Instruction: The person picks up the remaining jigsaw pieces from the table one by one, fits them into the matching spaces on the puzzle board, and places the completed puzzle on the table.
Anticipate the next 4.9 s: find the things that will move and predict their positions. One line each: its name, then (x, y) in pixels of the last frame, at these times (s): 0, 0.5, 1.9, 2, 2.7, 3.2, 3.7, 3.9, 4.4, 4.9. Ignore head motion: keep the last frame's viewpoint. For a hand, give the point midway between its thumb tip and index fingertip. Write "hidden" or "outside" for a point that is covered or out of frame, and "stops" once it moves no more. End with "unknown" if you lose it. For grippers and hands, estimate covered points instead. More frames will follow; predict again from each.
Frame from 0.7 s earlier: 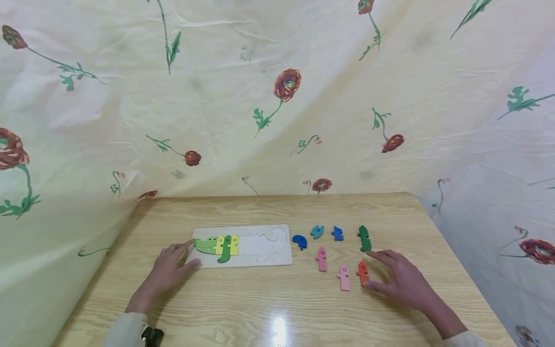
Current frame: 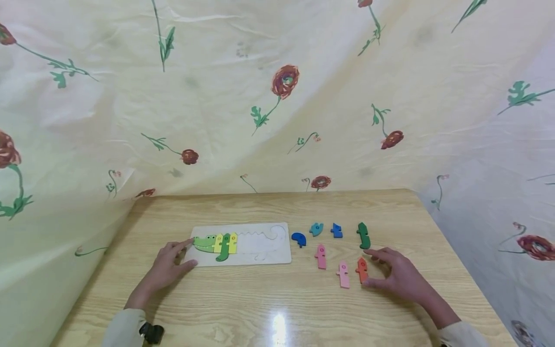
orange puzzle piece: (362, 271) (363, 271) (357, 257) (354, 254) (321, 238) (305, 233) (286, 229) (277, 228) (264, 228) (252, 230)
right hand: (371, 267) (370, 269) (364, 258) (361, 255) (328, 240) (312, 234) (293, 229) (285, 229) (271, 228) (259, 230)

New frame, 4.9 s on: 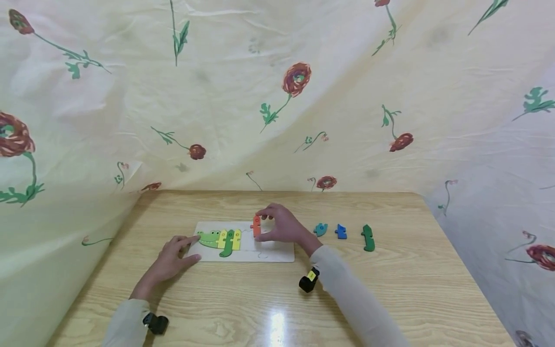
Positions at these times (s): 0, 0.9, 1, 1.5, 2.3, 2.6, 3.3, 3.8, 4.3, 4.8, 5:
orange puzzle piece: (257, 227) (246, 235) (245, 236) (244, 239) stops
right hand: (264, 228) (252, 237) (252, 237) (252, 239) (251, 241) (251, 242) (253, 238) (266, 227) (300, 226) (339, 241) (347, 247)

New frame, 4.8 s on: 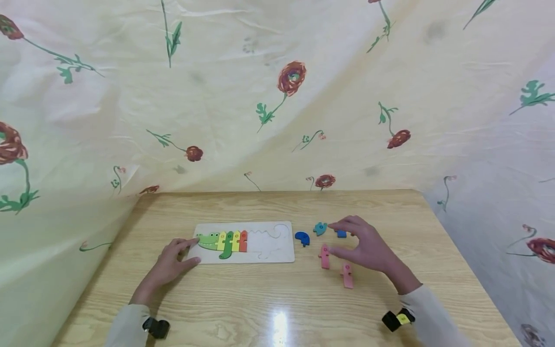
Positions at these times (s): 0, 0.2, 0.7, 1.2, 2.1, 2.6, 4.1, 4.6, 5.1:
light pink puzzle piece: (348, 276) (348, 276) (348, 276) (348, 276) (347, 275) (348, 275) (313, 238) (297, 233) (283, 233)
right hand: (338, 240) (346, 246) (352, 262) (354, 271) (354, 276) (354, 276) (320, 239) (304, 233) (290, 233)

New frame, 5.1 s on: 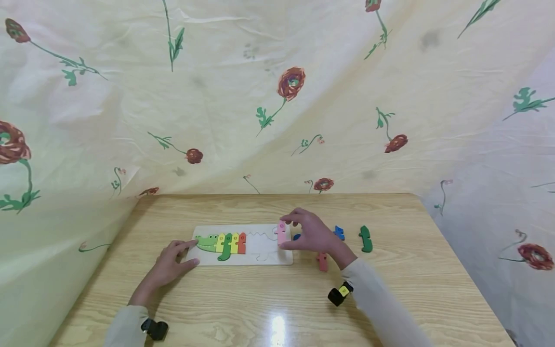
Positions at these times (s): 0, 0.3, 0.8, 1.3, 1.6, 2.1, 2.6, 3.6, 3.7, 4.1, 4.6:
light pink puzzle piece: (282, 233) (274, 234) (261, 236) (253, 239) (251, 241) stops
right hand: (289, 233) (281, 234) (269, 237) (261, 240) (258, 241) (258, 242) (257, 242) (257, 243) (256, 243) (260, 237) (278, 230)

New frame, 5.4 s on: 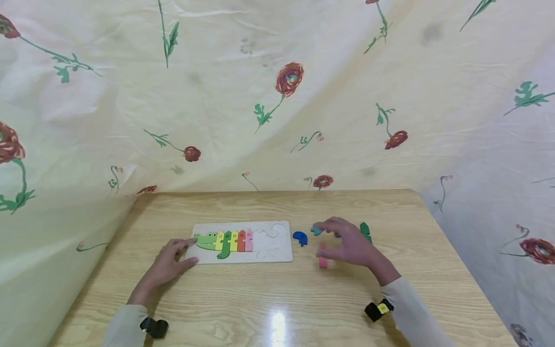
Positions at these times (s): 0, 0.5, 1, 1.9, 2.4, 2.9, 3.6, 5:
dark pink puzzle piece: (323, 260) (323, 260) (323, 260) (322, 256) (324, 255) (319, 249) (305, 241) (275, 229)
right hand: (324, 239) (332, 250) (332, 255) (330, 258) (331, 257) (327, 250) (313, 243) (281, 231)

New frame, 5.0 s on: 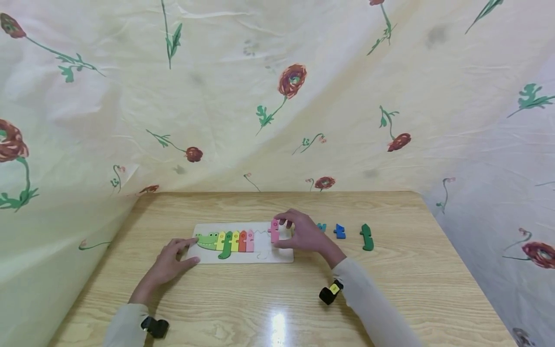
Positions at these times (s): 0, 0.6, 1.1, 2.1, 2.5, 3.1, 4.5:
dark pink puzzle piece: (275, 231) (266, 233) (263, 235) (259, 240) stops
right hand: (282, 232) (273, 234) (270, 236) stops

